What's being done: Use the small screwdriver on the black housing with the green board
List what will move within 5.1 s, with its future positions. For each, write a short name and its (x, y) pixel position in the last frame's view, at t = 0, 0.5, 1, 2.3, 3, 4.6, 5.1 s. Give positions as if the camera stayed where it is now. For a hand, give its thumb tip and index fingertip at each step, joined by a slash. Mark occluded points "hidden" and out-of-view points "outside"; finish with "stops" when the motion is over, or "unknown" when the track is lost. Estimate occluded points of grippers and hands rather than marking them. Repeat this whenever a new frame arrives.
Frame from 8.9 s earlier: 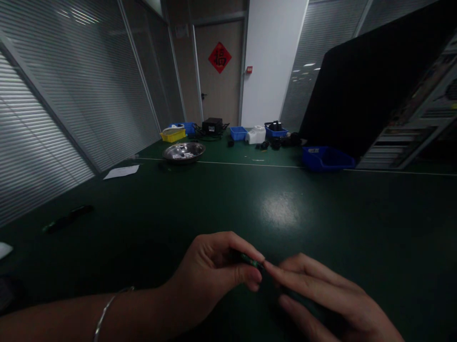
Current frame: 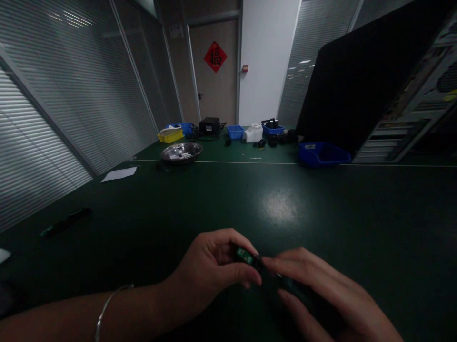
small green-handled screwdriver: (291, 287) (292, 288) (293, 288) (297, 274) (291, 283) hidden (308, 296)
black housing with green circuit board: (247, 257) (248, 256) (248, 256) (259, 300) (254, 267) (258, 269) (253, 251)
left hand: (264, 278)/(259, 258) (257, 266)/(265, 252) (261, 267)/(265, 255) outside/(269, 294) (266, 298)/(261, 251) (260, 272)/(271, 266) (252, 250)/(252, 227)

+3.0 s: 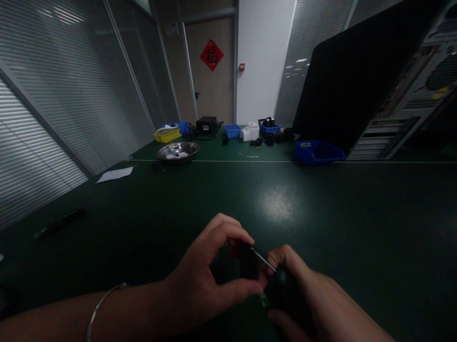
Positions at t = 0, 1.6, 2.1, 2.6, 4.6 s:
small green-handled screwdriver: (284, 278) hidden (299, 289) hidden (286, 276)
black housing with green circuit board: (248, 263) (251, 265) (246, 248) stops
left hand: (259, 294)/(254, 247) (253, 268)/(264, 262) (245, 247)/(246, 224) (244, 242)/(250, 243) (251, 248)/(250, 241)

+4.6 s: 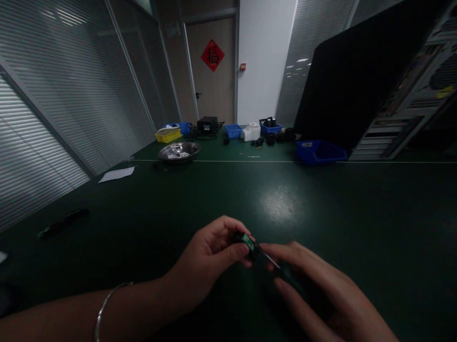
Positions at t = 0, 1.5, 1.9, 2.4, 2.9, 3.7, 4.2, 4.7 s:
small green-handled screwdriver: (289, 276) (295, 274) (295, 272) (288, 283) (296, 276) (293, 292) (295, 303) (301, 295)
black housing with green circuit board: (248, 245) (253, 285) (257, 288) (245, 267) (251, 256) (258, 279) (250, 268) (253, 258)
left hand: (254, 248)/(252, 241) (263, 299)/(272, 302) (278, 335)/(275, 283) (258, 290)/(261, 263) (261, 281)/(261, 244) (282, 328)/(266, 268) (254, 266)/(259, 266) (253, 252)/(253, 247)
right hand: (284, 286)/(260, 254) (272, 270)/(258, 241) (291, 281)/(271, 251) (303, 318)/(272, 298) (281, 284)/(272, 273) (278, 293)/(276, 285) (279, 299)/(274, 298) (282, 293)/(268, 284)

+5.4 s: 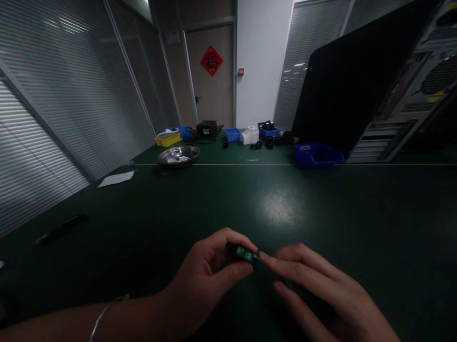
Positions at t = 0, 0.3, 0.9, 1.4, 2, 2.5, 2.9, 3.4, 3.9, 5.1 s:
small green-handled screwdriver: (291, 284) (291, 289) (293, 283) (287, 296) (290, 280) (290, 283) (289, 283) (295, 275) (292, 272) (302, 302)
black housing with green circuit board: (246, 255) (246, 262) (244, 240) (260, 287) (247, 250) (249, 257) (249, 257) (257, 321) (257, 310) (262, 291)
left hand: (254, 267)/(257, 255) (258, 276)/(262, 263) (248, 246)/(253, 236) (270, 301)/(276, 264) (251, 249)/(254, 241) (255, 259)/(262, 253) (253, 255)/(258, 250) (267, 316)/(277, 320) outside/(258, 289) (272, 337)/(271, 276)
right hand: (280, 286)/(254, 261) (281, 290)/(252, 270) (284, 288)/(264, 263) (263, 281)/(248, 249) (284, 284)/(257, 261) (280, 283)/(252, 263) (282, 285)/(254, 261) (284, 281)/(265, 252) (289, 284)/(273, 270) (282, 303)/(284, 307)

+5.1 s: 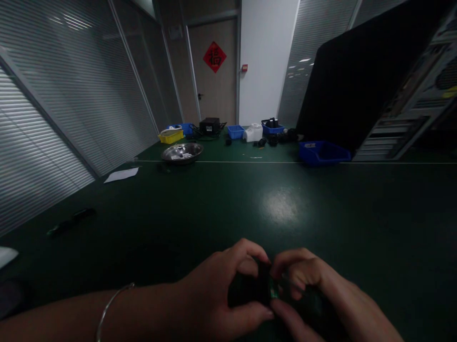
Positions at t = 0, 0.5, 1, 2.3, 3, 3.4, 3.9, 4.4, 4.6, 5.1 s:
small green-handled screwdriver: (307, 296) (313, 306) (304, 310) (294, 281) (293, 288) (294, 285) (291, 281) (292, 276) (292, 281) (294, 284)
black housing with green circuit board: (266, 285) (266, 290) (257, 270) (248, 255) (250, 256) (253, 258) (255, 248) (251, 248) (252, 252) (254, 256)
left hand: (277, 328)/(276, 270) (287, 341)/(273, 277) (260, 269)/(270, 276) (264, 268)/(262, 254) (267, 270)/(265, 257) (265, 269)/(260, 253) (257, 249)/(260, 230) (259, 251)/(259, 241) (260, 259)/(263, 246) (262, 259)/(262, 248)
right hand: (286, 297)/(289, 300) (285, 302)/(294, 309) (267, 300)/(282, 311) (291, 289)/(268, 268) (283, 289)/(259, 275) (282, 287)/(262, 270) (285, 289)/(261, 263) (294, 288)/(268, 261) (287, 282)/(257, 253) (283, 282)/(254, 252)

